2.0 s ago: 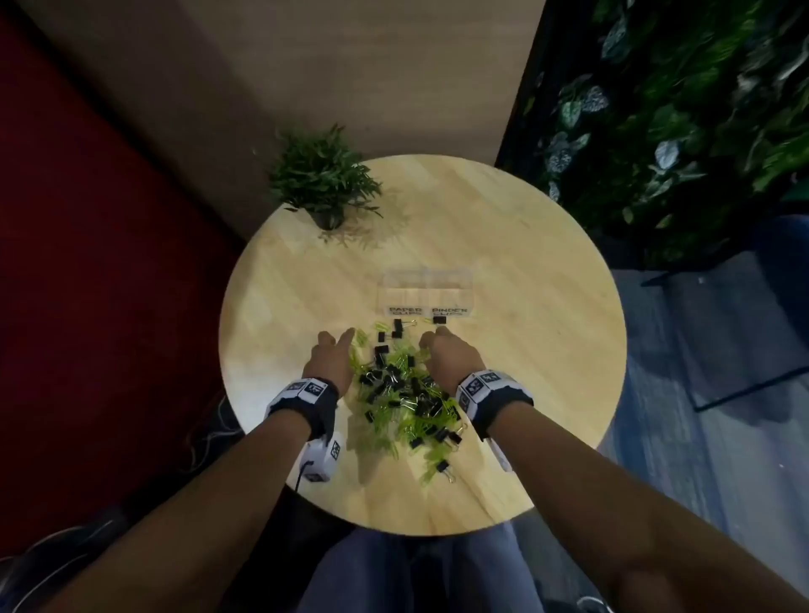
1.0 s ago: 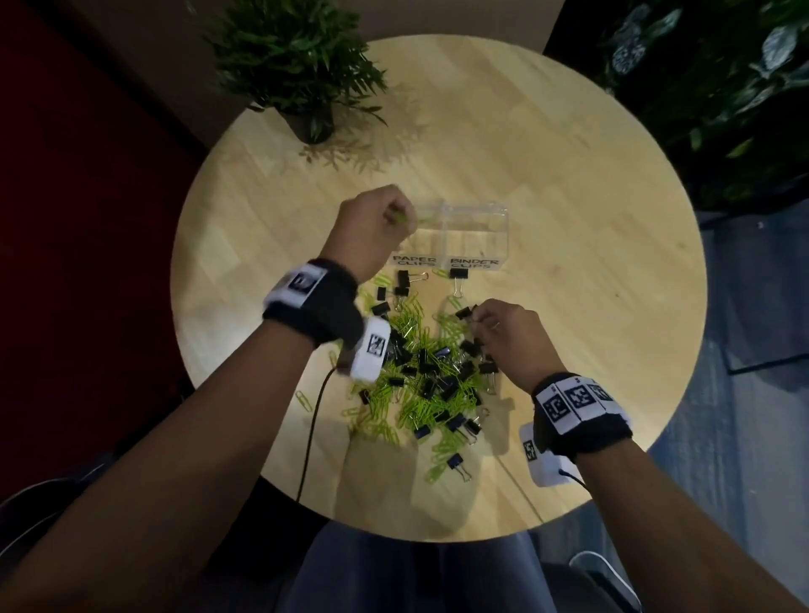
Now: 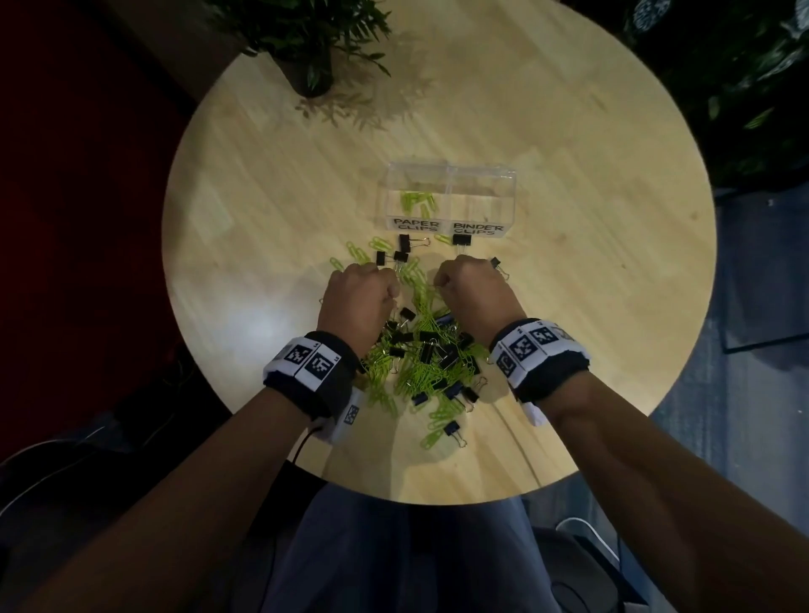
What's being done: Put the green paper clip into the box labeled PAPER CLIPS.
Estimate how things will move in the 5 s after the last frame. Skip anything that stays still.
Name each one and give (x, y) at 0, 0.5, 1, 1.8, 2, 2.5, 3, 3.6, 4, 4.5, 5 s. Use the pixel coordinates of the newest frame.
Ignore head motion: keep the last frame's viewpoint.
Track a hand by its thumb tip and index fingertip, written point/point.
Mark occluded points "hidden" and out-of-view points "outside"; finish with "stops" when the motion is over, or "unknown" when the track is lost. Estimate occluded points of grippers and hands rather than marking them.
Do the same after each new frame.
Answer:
bunch of green paper clips: hidden hidden hidden (427, 187) (429, 204) hidden hidden hidden hidden hidden hidden
green paper clip: hidden hidden hidden hidden (456, 268) (476, 243) hidden hidden hidden hidden hidden
left hand: (390, 303)/(396, 299) (348, 299)/(353, 298) (382, 321)/(393, 306) (421, 194)/(416, 188) (415, 215)/(419, 199) (449, 293)/(455, 299) (396, 196)/(407, 174) (394, 278)/(390, 272) (375, 282)/(375, 271) (424, 293)/(415, 276) (415, 294)/(418, 289)
right hand: (454, 289)/(442, 290) (438, 175)/(427, 171) (420, 299)/(434, 274) (454, 266)/(448, 261) (461, 268)/(457, 261) (478, 230)/(476, 218) (442, 179)/(425, 169) (470, 273)/(452, 249) (444, 308)/(450, 280) (457, 281)/(447, 280) (425, 176)/(414, 169)

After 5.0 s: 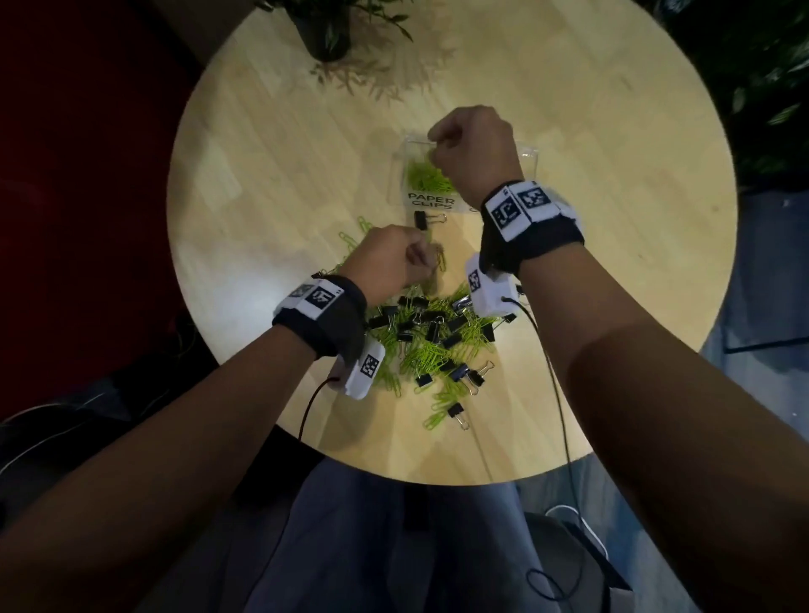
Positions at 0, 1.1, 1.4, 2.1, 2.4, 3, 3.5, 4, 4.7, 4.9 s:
black binder clip: hidden hidden hidden hidden hidden hidden (369, 261) (359, 246) (338, 223) (338, 223)
left hand: (426, 273)/(430, 268) (400, 271)/(406, 258) (440, 286)/(418, 259) (409, 186)/(415, 183) (391, 232)/(402, 228) (360, 221)/(368, 216) (354, 269)/(357, 259) (369, 250)/(359, 241) (344, 280)/(327, 268) (329, 273)/(327, 253)
right hand: (444, 150)/(433, 142) (438, 294)/(431, 249) (448, 277)/(439, 273) (449, 161)/(441, 158) (438, 255)/(434, 245) (424, 252)/(421, 237) (384, 282)/(388, 270) (432, 287)/(405, 259) (419, 256)/(418, 249) (444, 250)/(432, 239)

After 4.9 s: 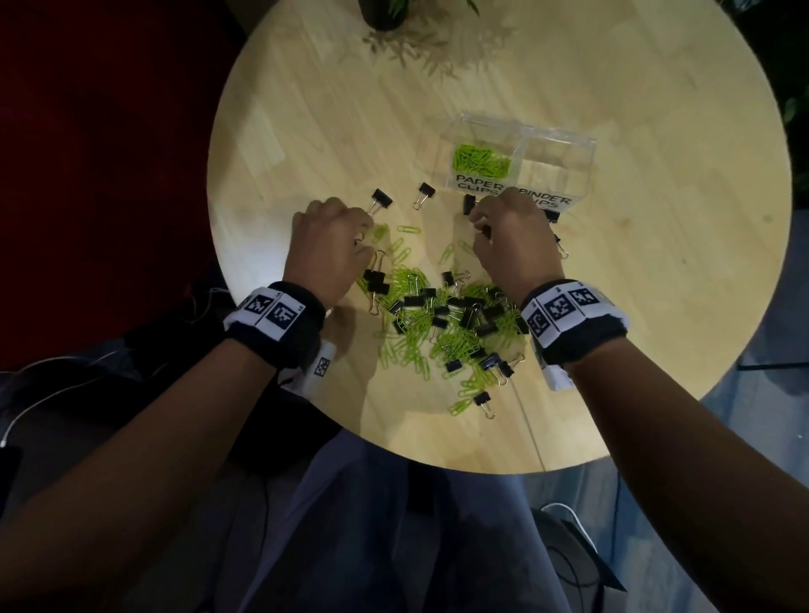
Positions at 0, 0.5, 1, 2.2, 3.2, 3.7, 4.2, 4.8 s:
left hand: (368, 249)/(367, 229) (410, 287)/(419, 259) (419, 255)/(419, 253) (433, 280)/(435, 240) (438, 264)/(441, 265) (489, 149)/(494, 128) (447, 307)/(444, 288) (417, 251)/(437, 222)
right hand: (488, 237)/(476, 225) (464, 276)/(447, 255) (485, 275)/(479, 276) (542, 250)/(537, 241) (479, 293)/(479, 281) (525, 193)/(524, 189) (484, 201)/(489, 186) (464, 309)/(460, 289)

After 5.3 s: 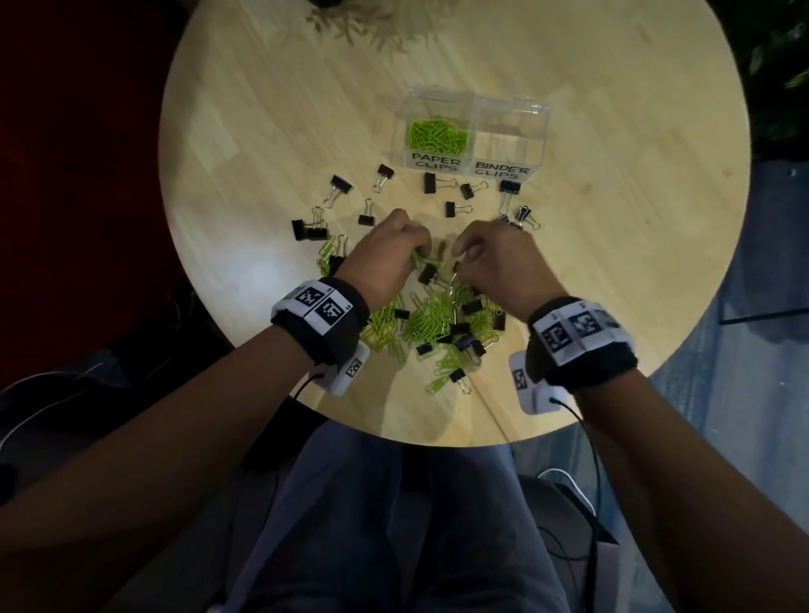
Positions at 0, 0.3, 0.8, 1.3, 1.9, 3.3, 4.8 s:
bunch of green paper clips: hidden hidden hidden (437, 266) (452, 104) hidden hidden
left hand: (404, 266)/(424, 255) (438, 286)/(441, 260) (428, 277)/(421, 268) (439, 323)/(424, 266) (424, 255)/(429, 248) (433, 302)/(427, 284) (437, 124)/(421, 121)
right hand: (467, 271)/(456, 263) (520, 214)/(511, 205) (450, 267)/(447, 238) (451, 284)/(447, 281) (461, 120)/(455, 115) (469, 183)/(467, 174) (456, 292)/(439, 292)

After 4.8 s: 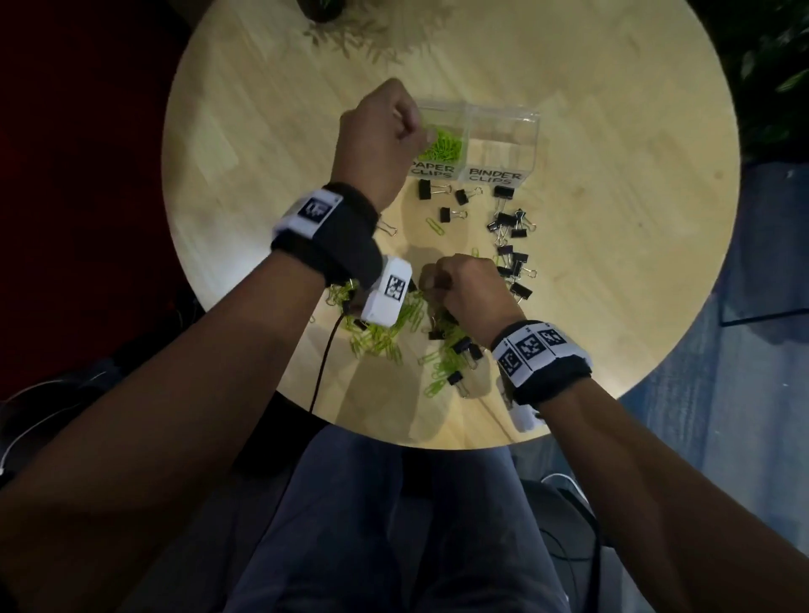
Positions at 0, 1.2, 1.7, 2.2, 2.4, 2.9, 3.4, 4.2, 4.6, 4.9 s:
bunch of green paper clips: hidden hidden hidden hidden hidden hidden hidden (404, 285) (427, 233) (437, 119)
black binder clip: hidden hidden hidden (388, 254) (391, 220) (411, 234) stops
left hand: (429, 132)/(414, 130) (392, 316)/(391, 306) (357, 237)/(359, 231) (360, 267)/(357, 265) (353, 251)/(352, 245) (377, 262)/(371, 249) (372, 304)/(355, 282) (366, 247)/(368, 237) (334, 207)/(344, 206) (336, 204)/(337, 194)
right hand: (452, 295)/(435, 295) (414, 285)/(402, 267) (394, 265)/(396, 245) (406, 252)/(401, 247) (410, 214)/(412, 206) (446, 288)/(425, 264) (395, 318)/(388, 260) (416, 289)/(412, 284) (439, 240)/(437, 235) (449, 131)/(447, 126)

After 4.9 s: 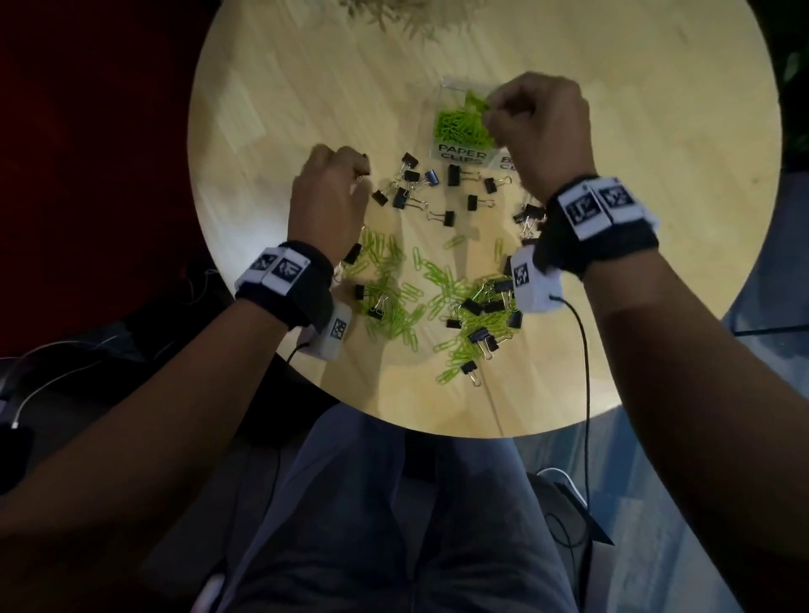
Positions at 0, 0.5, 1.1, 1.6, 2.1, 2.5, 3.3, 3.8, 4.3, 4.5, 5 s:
bunch of green paper clips: hidden hidden hidden hidden hidden hidden hidden hidden (392, 271) (398, 277) (413, 258)
black binder clip: (359, 292) (359, 292) (359, 292) (363, 294) (366, 295) (342, 287) (303, 255) (291, 255) (280, 255) stops
black binder clip: (353, 253) (353, 253) (353, 253) (353, 253) (353, 253) (353, 253) (382, 211) (391, 209) stops
left hand: (364, 184)/(366, 173) (394, 293)/(405, 262) (421, 209)/(427, 202) (424, 146)/(445, 136) (367, 315)/(368, 299) (352, 294)/(347, 294) (297, 268)/(298, 275) (318, 291)/(314, 255) (393, 281)/(390, 265) (398, 291)/(395, 268) (401, 266)/(404, 260)
right hand: (488, 115)/(486, 111) (433, 287)/(440, 244) (455, 271)/(449, 269) (510, 124)/(497, 123) (405, 283)/(390, 258) (384, 265)/(363, 246) (391, 222)/(378, 203) (414, 276)/(384, 255) (422, 288)/(417, 260) (428, 290)/(425, 272) (477, 181)/(470, 173)

